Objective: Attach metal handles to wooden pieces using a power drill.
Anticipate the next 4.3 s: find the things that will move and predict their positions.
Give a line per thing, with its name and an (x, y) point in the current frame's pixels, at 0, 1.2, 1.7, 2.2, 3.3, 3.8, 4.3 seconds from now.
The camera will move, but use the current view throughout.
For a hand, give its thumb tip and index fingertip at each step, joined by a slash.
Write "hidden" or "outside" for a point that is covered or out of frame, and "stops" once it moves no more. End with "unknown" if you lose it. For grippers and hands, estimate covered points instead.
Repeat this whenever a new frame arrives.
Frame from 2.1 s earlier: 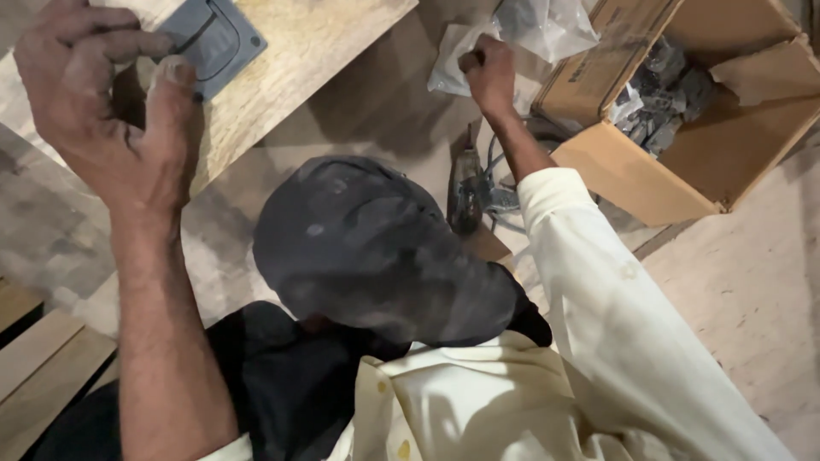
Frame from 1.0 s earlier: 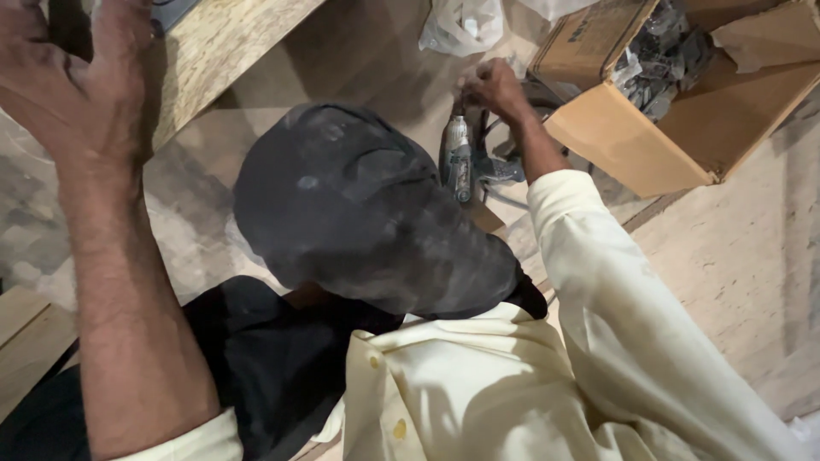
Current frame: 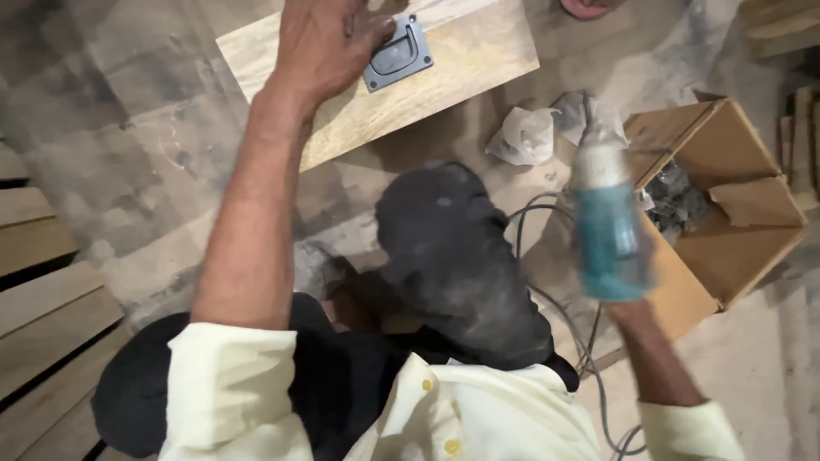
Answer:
teal corded power drill: (609, 224) (599, 94) (545, 196) (524, 235) (485, 251) stops
left hand: (382, 29)/(370, 2) (376, 41)/(371, 46) unknown
right hand: (584, 231)/(592, 208) (511, 44)/(517, 52) unknown

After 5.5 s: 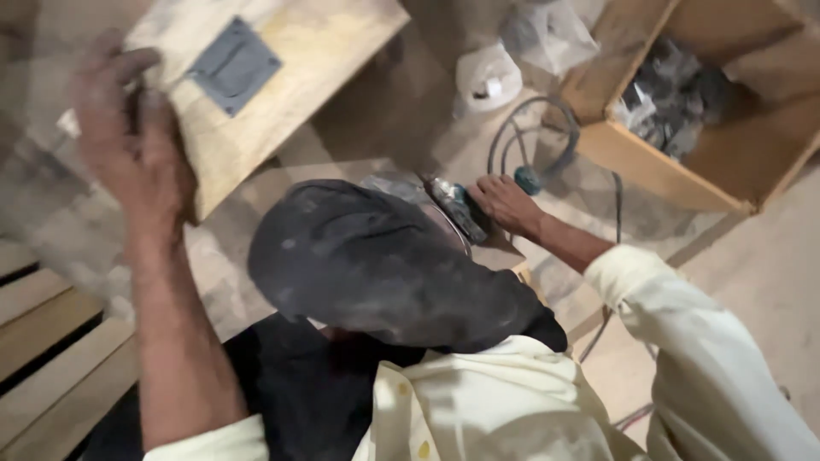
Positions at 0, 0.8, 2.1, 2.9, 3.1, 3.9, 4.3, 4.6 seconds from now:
teal corded power drill: (464, 209) (308, 52) (346, 55) (506, 217) (513, 219) hidden hidden hidden
wooden drawer with fitted metal handle: (243, 77) (243, 77) (243, 77) (207, 76) (247, 49) outside stops
left hand: (151, 98)/(150, 72) (124, 114)/(112, 81) unknown
right hand: (485, 204)/(475, 191) (317, 162)/outside (222, 71)/(230, 52) (515, 244)/(530, 204) (512, 247)/(527, 213) (542, 259)/(534, 258) (529, 204)/(522, 202) (557, 195)/(549, 190)

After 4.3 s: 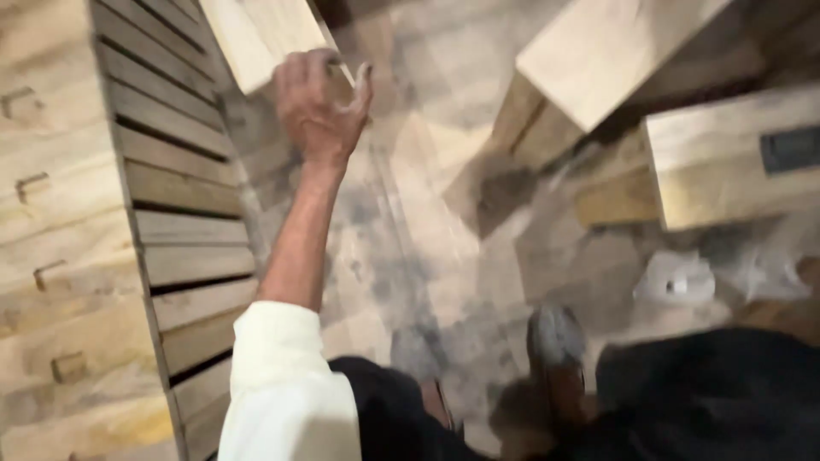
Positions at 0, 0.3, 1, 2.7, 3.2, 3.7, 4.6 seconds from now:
pale wooden drawer with recess: (609, 64) (609, 64) (582, 120) hidden hidden (597, 194) (507, 195)
grey metal flush handle: hidden hidden hidden hidden (792, 376) (810, 381) (623, 199)
left hand: (366, 66)/(327, 51) (216, 29)/(202, 42) (549, 191)/(533, 83) unknown
right hand: (630, 366)/(621, 362) (663, 366)/(654, 360) (700, 376)/(701, 352) (786, 331)/outside (778, 383)/(791, 380) (804, 401)/(805, 389) (623, 241)/(617, 210)

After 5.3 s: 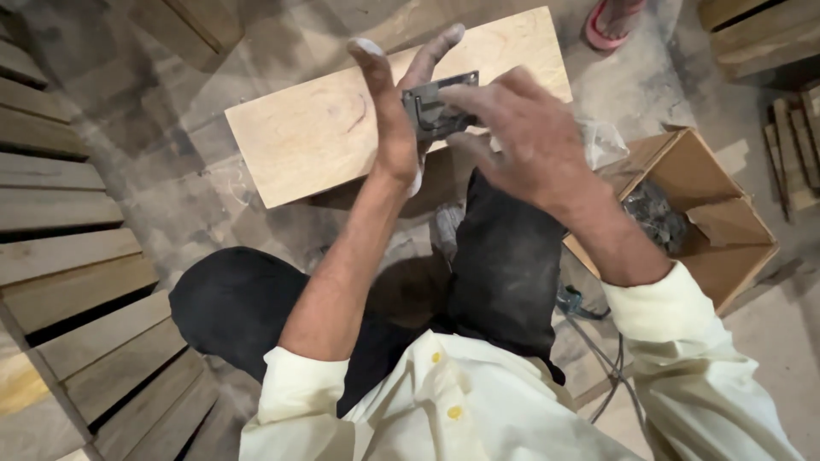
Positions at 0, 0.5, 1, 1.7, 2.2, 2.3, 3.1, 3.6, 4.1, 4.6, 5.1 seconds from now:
grey metal flush handle: (442, 108) (427, 112) (452, 81) (395, 106) (386, 111) (391, 109) (391, 121) stops
left hand: (350, 74)/(452, 34) (340, 81)/(433, 37) (363, 96)/(320, 54) (384, 125)/(364, 85) (388, 128)/(371, 87) (391, 126)/(377, 88) (403, 144)/(374, 89) (406, 141)/(384, 94) (398, 149)/(387, 104) (400, 153)/(384, 107) (406, 149)/(395, 104)
right hand: (453, 136)/(452, 87) (464, 117)/(494, 43) (452, 112)/(450, 64) (417, 123)/(407, 76) (530, 104)/(535, 95) (576, 136)/(581, 131) (525, 181)/(525, 174) (529, 194)/(534, 189) (521, 203)/(526, 201) (527, 207)/(530, 208) (579, 267)/(579, 265)

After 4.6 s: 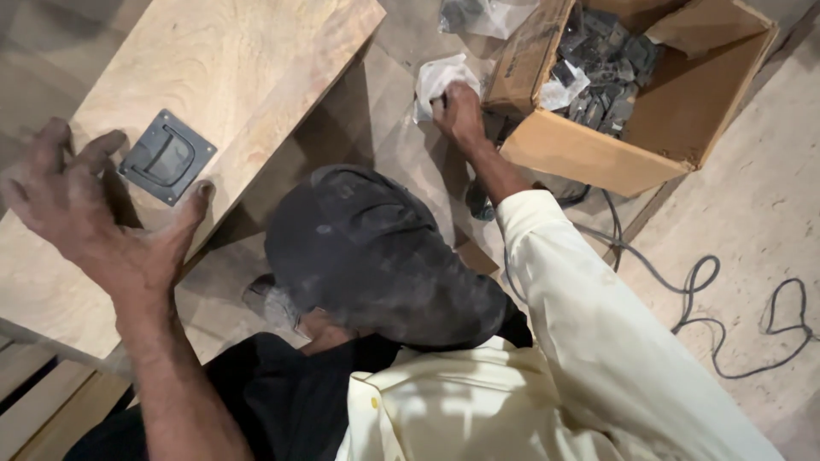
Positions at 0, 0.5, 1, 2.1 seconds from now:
teal corded power drill: (480, 199) (480, 199) (480, 199) (483, 174)
left hand: (194, 201)/(123, 161) (197, 194)/(123, 158) (193, 208)/(125, 165) (175, 200)/(104, 162)
right hand: (438, 100)/(442, 99) (516, 160)/(515, 157) (542, 99)/(540, 94) (504, 177)/(504, 153)

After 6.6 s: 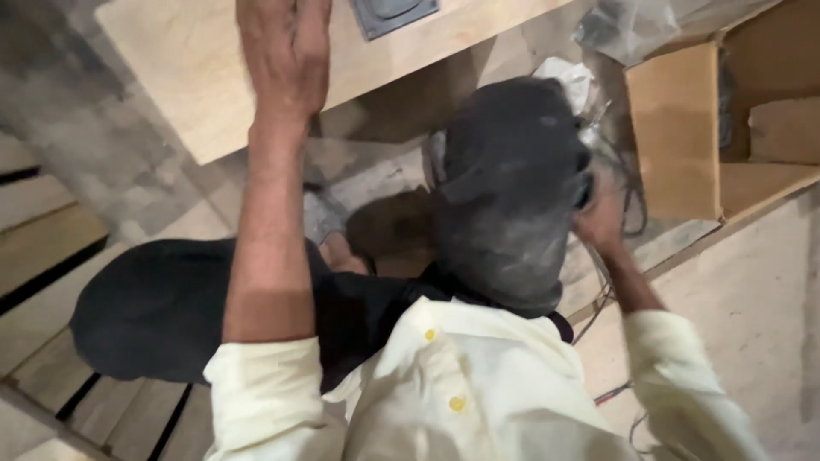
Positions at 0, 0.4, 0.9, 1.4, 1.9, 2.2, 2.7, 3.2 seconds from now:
teal corded power drill: (583, 186) (544, 217) (544, 217) (544, 217) (544, 217) (544, 217) (544, 217) (536, 206)
left hand: outside (354, 20)/outside (369, 20)/outside (360, 37)/(354, 6) (358, 29)/(356, 2) (358, 21)/outside (339, 26)/outside (330, 14)/outside
right hand: (548, 201)/(578, 162) (575, 148)/(574, 146) (549, 121)/(549, 116) (547, 126)/(545, 117) (583, 109)/(595, 99) (578, 131)/(581, 128) (542, 156)/(540, 163) (540, 197)/(538, 186)

